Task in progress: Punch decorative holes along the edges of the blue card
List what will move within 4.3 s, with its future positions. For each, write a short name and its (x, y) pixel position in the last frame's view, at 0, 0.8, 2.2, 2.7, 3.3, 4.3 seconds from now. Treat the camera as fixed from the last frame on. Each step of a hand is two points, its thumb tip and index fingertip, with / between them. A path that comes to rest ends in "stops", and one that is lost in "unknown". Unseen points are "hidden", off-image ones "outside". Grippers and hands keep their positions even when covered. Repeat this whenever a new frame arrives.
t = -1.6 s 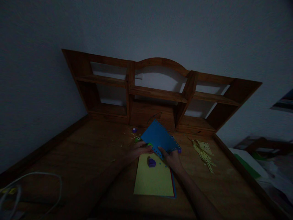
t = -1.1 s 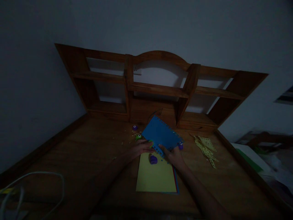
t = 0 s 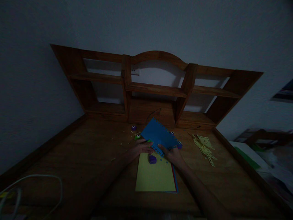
blue card: (159, 136) (161, 135) (164, 133) (166, 133) (166, 134) (164, 134)
green craft punch: (149, 142) (149, 142) (149, 145) (140, 141) (138, 137) (137, 137)
left hand: (152, 144)/(153, 143) (154, 143)/(153, 145) (152, 140)/(153, 143) (143, 136)/(144, 141) (139, 131)/(140, 136) (139, 132)/(141, 136)
right hand: (160, 145)/(161, 136) (159, 145)/(160, 139) (165, 140)/(167, 132) (165, 139)/(166, 136) (165, 139)/(165, 137) (164, 140)/(164, 142)

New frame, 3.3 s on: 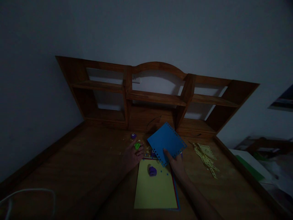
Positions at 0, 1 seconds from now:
right hand: (166, 149)/(166, 146) (165, 150)/(164, 152)

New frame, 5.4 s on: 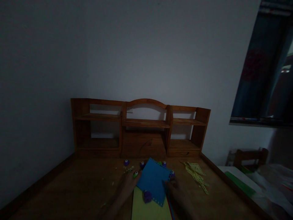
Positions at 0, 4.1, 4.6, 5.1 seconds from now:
green craft punch: (136, 175) (132, 172) (130, 172) (132, 170)
left hand: (142, 172)/(141, 172) (136, 169)/(137, 167) (136, 169)/(136, 166) (135, 170)/(135, 165)

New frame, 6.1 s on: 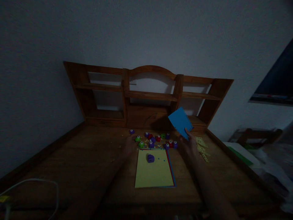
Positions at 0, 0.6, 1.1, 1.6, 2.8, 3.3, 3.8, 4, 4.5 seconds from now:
blue card: (180, 122) (177, 123) (170, 126) (173, 124) (180, 121) (175, 123) (171, 124) (170, 125) (166, 127)
purple craft punch: (146, 135) (146, 135) (146, 135) (146, 135) (146, 136) (143, 129) (136, 138) (136, 138) (141, 136)
left hand: (140, 141)/(139, 137) (140, 142)/(139, 137) (140, 140)/(138, 136) (138, 141)/(138, 136) (144, 137)/(151, 133) (145, 132)/(145, 129) (139, 130)/(143, 134) (136, 130)/(142, 134) (144, 133)/(146, 132)
right hand: (184, 129)/(184, 128) (180, 129)/(181, 126) (176, 131)/(178, 134) (177, 130)/(178, 133) (183, 129)/(182, 130) unknown

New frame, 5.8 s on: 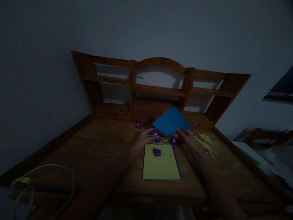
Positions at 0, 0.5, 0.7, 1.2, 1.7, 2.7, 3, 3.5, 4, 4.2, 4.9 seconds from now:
blue card: (172, 123) (172, 123) (170, 124) (167, 126) (166, 128) (166, 129) (166, 129) (166, 130) (167, 130) (166, 130) (163, 126)
right hand: (177, 129)/(177, 131) (176, 129)/(176, 131) (176, 130)/(176, 132) (173, 133)/(174, 137) (173, 134)/(176, 140) (172, 134)/(175, 142) (172, 135)/(175, 142) (172, 135)/(176, 144) (172, 136)/(176, 145) (172, 136)/(175, 144) (170, 137)/(169, 144)

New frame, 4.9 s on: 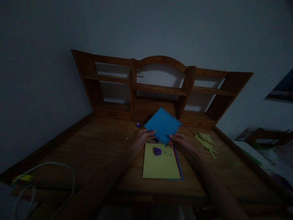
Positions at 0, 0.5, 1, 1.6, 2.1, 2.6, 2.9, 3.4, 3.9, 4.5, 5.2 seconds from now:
blue card: (163, 125) (170, 129) (170, 128) (171, 127) (171, 128) (171, 128) (172, 128) (171, 128) (171, 128) (169, 131) (169, 132)
left hand: (156, 132)/(155, 132) (161, 135)/(161, 134) (157, 131)/(158, 131) (157, 131)/(158, 132) (158, 133)/(159, 133) (157, 131)/(159, 132) (157, 131)/(158, 132) (157, 132)/(158, 132) (157, 132)/(157, 132) (158, 134)/(160, 134) (158, 134)/(159, 135)
right hand: (170, 136)/(170, 143) (171, 137)/(172, 127) unknown

